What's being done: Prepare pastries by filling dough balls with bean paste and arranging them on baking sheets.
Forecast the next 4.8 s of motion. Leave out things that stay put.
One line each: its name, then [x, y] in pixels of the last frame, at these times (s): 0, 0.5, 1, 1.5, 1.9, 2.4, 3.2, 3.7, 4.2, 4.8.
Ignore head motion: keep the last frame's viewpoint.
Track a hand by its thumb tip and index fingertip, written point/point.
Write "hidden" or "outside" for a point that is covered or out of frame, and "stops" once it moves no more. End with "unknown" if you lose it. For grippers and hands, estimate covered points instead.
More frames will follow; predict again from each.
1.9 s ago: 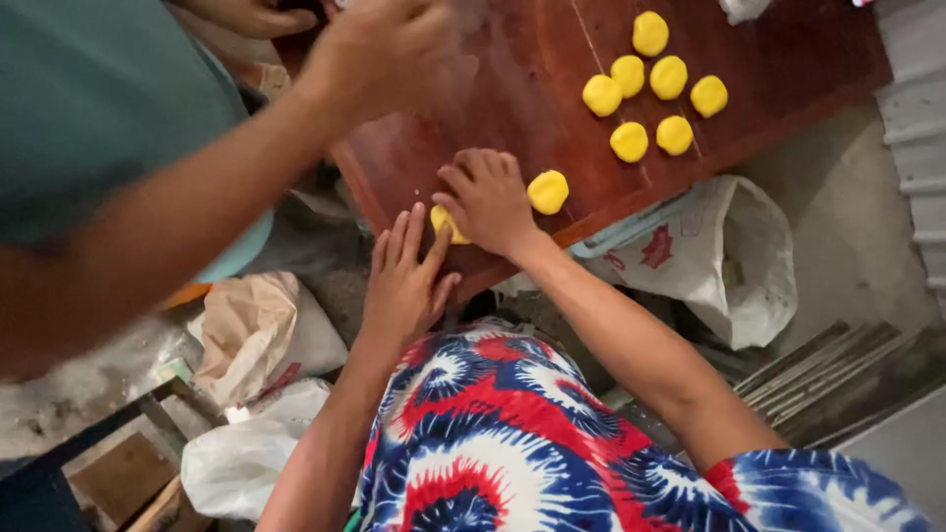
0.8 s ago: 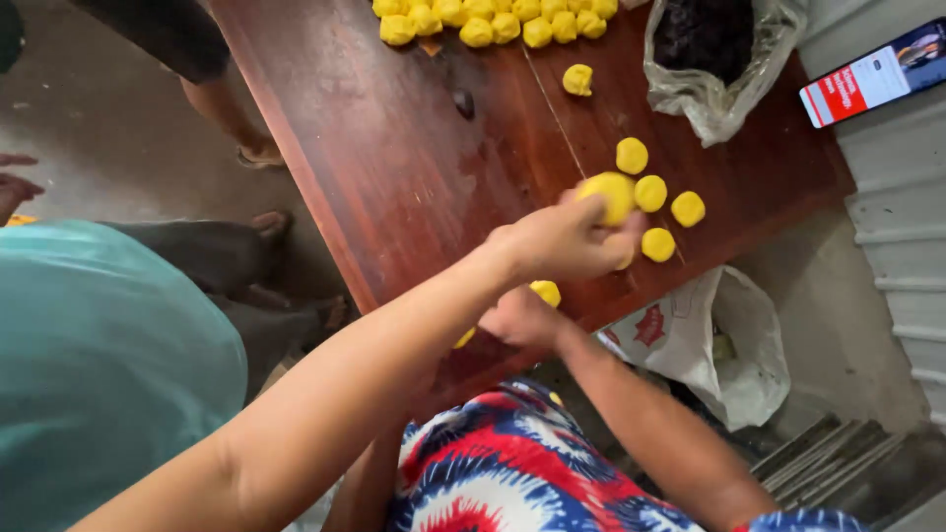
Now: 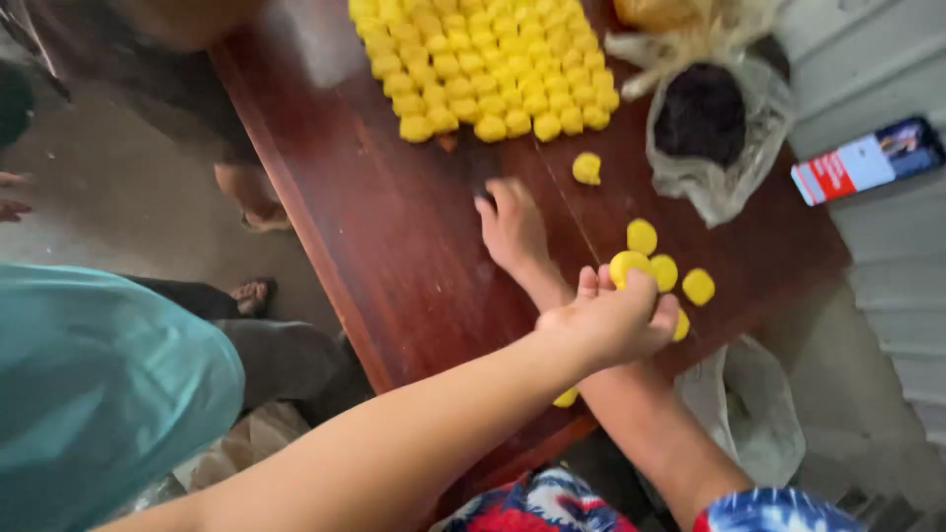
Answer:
yellow dough ball: [455, 440] [446, 452] [425, 451] [417, 372] [457, 345] [470, 363] [461, 366] [452, 366] [454, 375] [463, 374]
small dark bean paste lump: [485, 197] [464, 252] [457, 261] [463, 263] [483, 271] stops
left hand: [606, 257]/[621, 268] [664, 239]/[652, 232] [431, 485]/[427, 469] [430, 408]/[426, 394] [477, 399]/[471, 373] [474, 407]/[469, 378] [445, 388]/[452, 365] [446, 401]/[453, 391] [453, 406]/[458, 391] [454, 390]/[458, 385]
right hand: [472, 195]/[484, 181] [475, 256]/[480, 257] [481, 278]/[484, 273] [488, 285]/[483, 277] [490, 407]/[483, 387] [488, 404]/[493, 379] [457, 380]/[450, 368] [462, 389]/[456, 375] [465, 400]/[459, 385] [466, 383]/[458, 378]

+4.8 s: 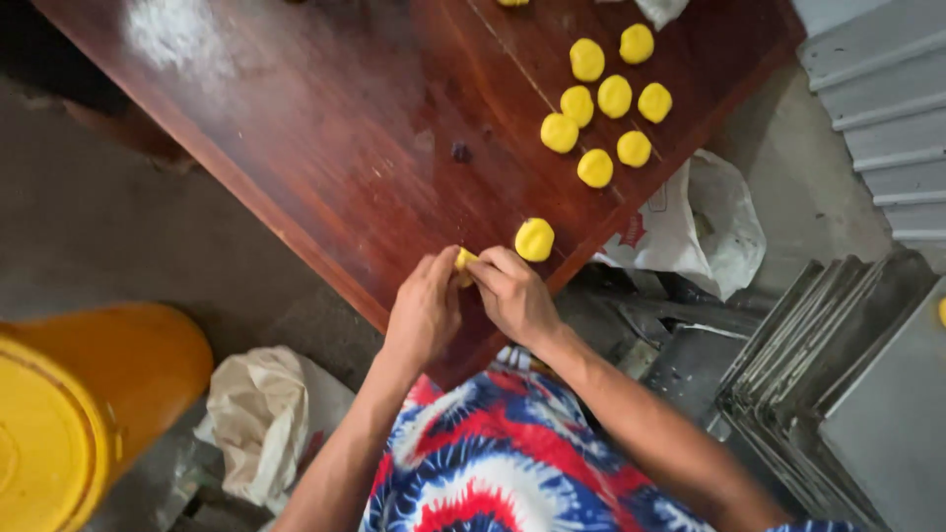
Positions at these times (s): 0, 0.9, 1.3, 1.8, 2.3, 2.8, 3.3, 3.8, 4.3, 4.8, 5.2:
yellow dough ball: [464, 262] [485, 201] [532, 151] stops
yellow dough ball: hidden outside outside [409, 149] [419, 245] [415, 250] [374, 263] [447, 242] [443, 258] [424, 261] [427, 272]
small dark bean paste lump: [460, 151] [460, 151] [460, 151] [460, 151] [460, 151] [460, 151] [452, 146] [447, 236] [435, 255] hidden hidden
left hand: [459, 278]/[462, 271] [438, 249]/[416, 216] outside [407, 156]/[399, 118] [422, 288]/[402, 245] [413, 263]/[404, 241] [371, 266]/[365, 242] [445, 241]/[442, 221] [453, 292]/[430, 233] [424, 286]/[416, 264] [424, 290]/[419, 270]
right hand: [469, 267]/[460, 264] [515, 211]/[509, 205] [565, 197]/[576, 163] [457, 223]/[463, 187] [425, 265]/[413, 216] [420, 257]/[414, 230] [451, 154]/[438, 142] [465, 238]/[453, 210] [456, 268]/[443, 239] [435, 279]/[416, 246] [436, 282]/[423, 255]

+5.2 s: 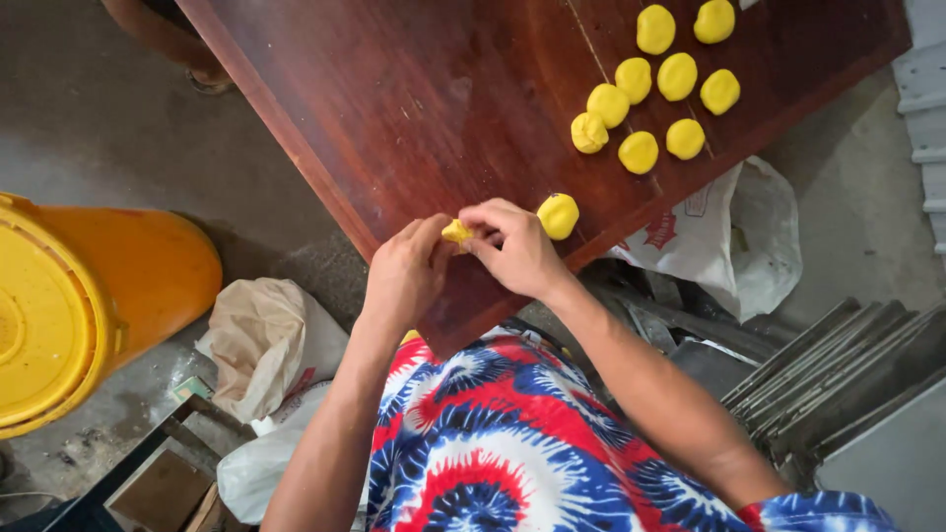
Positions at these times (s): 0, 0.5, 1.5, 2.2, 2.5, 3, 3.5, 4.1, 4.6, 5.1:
yellow dough ball: [457, 232] [459, 234] [449, 224] [612, 93] stops
left hand: [452, 249]/[450, 228] [454, 253]/[453, 237] [434, 237]/[433, 193] [439, 98]/[437, 62] [430, 93]/[430, 49] [429, 95]/[429, 47] [430, 95]/[428, 51] [428, 97]/[425, 52] [426, 91]/[424, 53] [420, 97]/[417, 58]
right hand: [466, 243]/[457, 212] [474, 243]/[460, 237] [463, 237]/[455, 229] outside outside outside outside outside outside outside

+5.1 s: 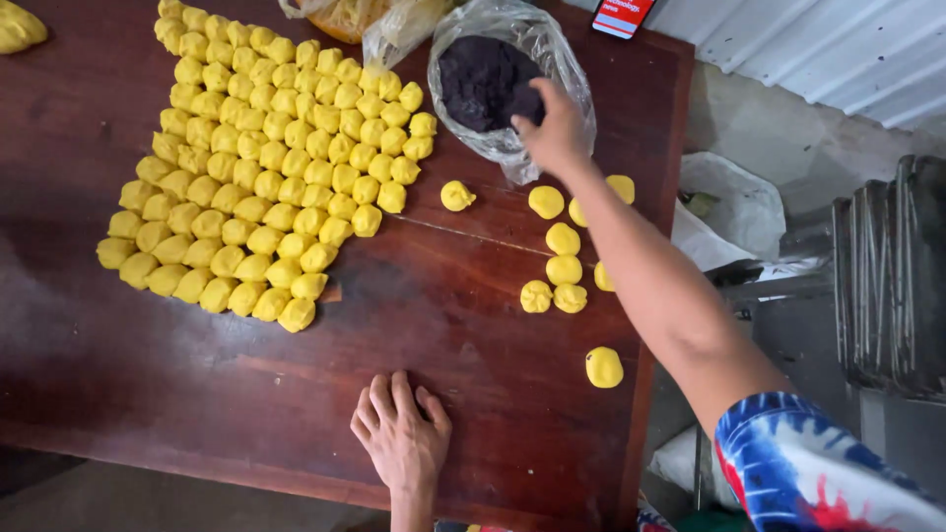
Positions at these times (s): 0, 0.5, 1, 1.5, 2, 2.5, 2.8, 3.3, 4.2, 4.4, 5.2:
large dark bean paste portion: [525, 106] [514, 110] [502, 357] hidden hidden hidden [503, 420] [493, 417] [513, 458] [511, 449] [502, 412]
left hand: [423, 394]/[400, 375] [423, 395]/[402, 376] [418, 390]/[397, 368] [368, 415]/[338, 401] [373, 415]/[341, 403] [371, 411]/[338, 399] [431, 426]/[399, 405] [497, 438]/[474, 387] [530, 523]/[505, 453] [512, 453]/[487, 390] [514, 461]/[471, 397]
right hand: [522, 124]/[530, 88] [515, 131]/[529, 98] [515, 375]/[488, 339] [432, 365]/[430, 308] [422, 359]/[431, 296] [421, 357]/[429, 296] [509, 440]/[505, 379] [486, 444]/[481, 380] [516, 518]/[513, 444] [488, 438]/[493, 377] [522, 416]/[525, 356]

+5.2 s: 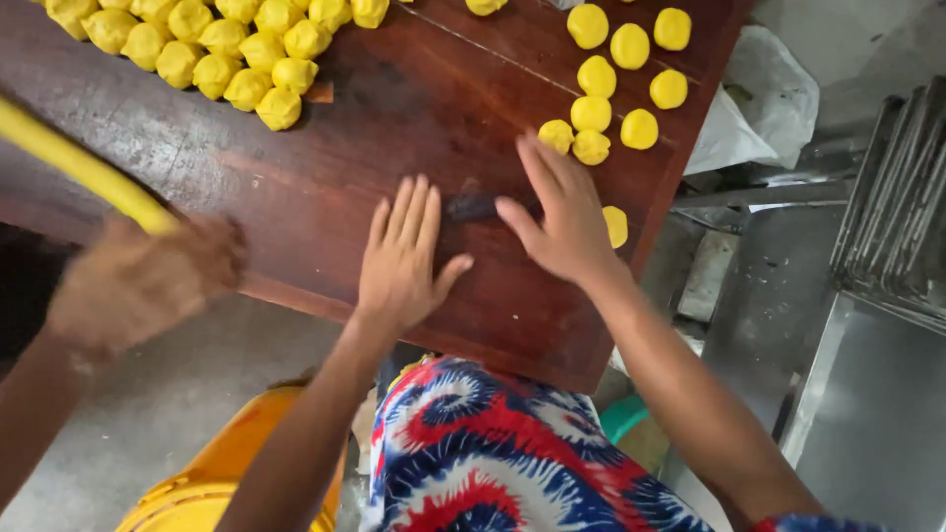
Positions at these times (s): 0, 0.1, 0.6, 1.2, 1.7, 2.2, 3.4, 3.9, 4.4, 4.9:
yellow dough ball: [279, 108] [279, 108] [279, 108] [279, 108] [257, 64] [392, 252] [441, 299] [469, 316] [436, 313] [497, 280]
large dark bean paste portion: [470, 208] [472, 212] [493, 198] [513, 202] [483, 188] [486, 185] [486, 185] [486, 185] [483, 193] [486, 205]
left hand: [475, 259]/[439, 184] [467, 262]/[439, 203] [473, 213]/[485, 178] [480, 204]/[480, 150] [289, 87]/[257, 46] [434, 303]/[419, 261] [438, 287]/[437, 277] [455, 334]/[459, 313] [440, 327]/[438, 314] [487, 271]/[491, 254]
right hand: [493, 210]/[508, 144] [491, 241]/[502, 181] [507, 232]/[512, 187] [529, 247]/[543, 207] [545, 237]/[553, 226] [421, 330]/[408, 259] [452, 296]/[445, 271] [540, 254]/[561, 220] [544, 240]/[545, 227] [574, 262]/[562, 238]

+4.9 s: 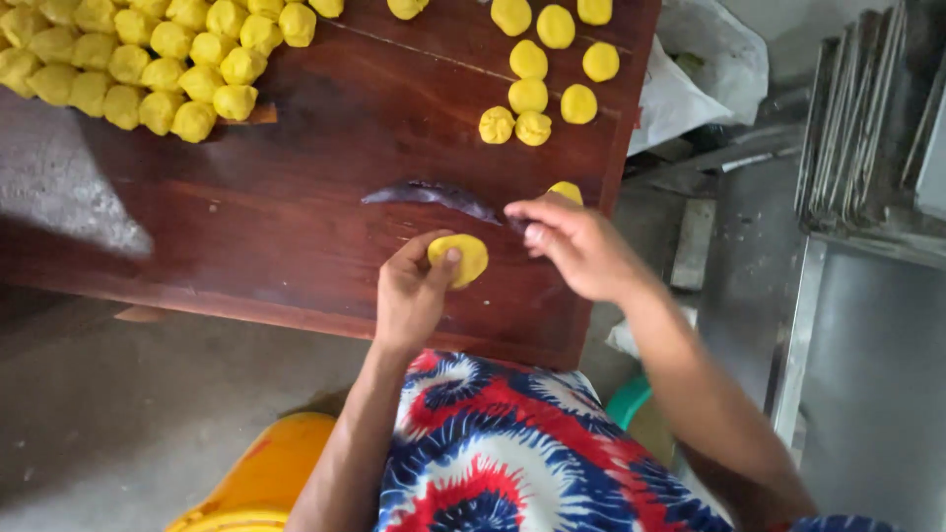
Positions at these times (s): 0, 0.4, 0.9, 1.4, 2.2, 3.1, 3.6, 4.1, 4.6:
yellow dough ball: [458, 259] [546, 235] [550, 267] [520, 273] [510, 286] [513, 298] [524, 280] [561, 300] [578, 318]
small dark bean paste lump: [519, 223] [531, 241] [547, 266] [518, 269] hidden hidden hidden hidden hidden
left hand: [453, 256]/[455, 240] [532, 249]/[530, 226] [538, 276]/[529, 248] [508, 276]/[508, 250] [502, 309]/[502, 299] [511, 306]/[504, 285] [526, 305]/[507, 269] [553, 317]/[550, 300] [561, 319]/[561, 311]
right hand: [531, 231]/[517, 212] [559, 258]/[540, 243] [548, 277]/[550, 257] [514, 281]/[509, 242] [510, 295]/[494, 283] [519, 295]/[507, 293] [535, 286]/[517, 279] [572, 297]/[565, 305] [578, 303]/[575, 308]

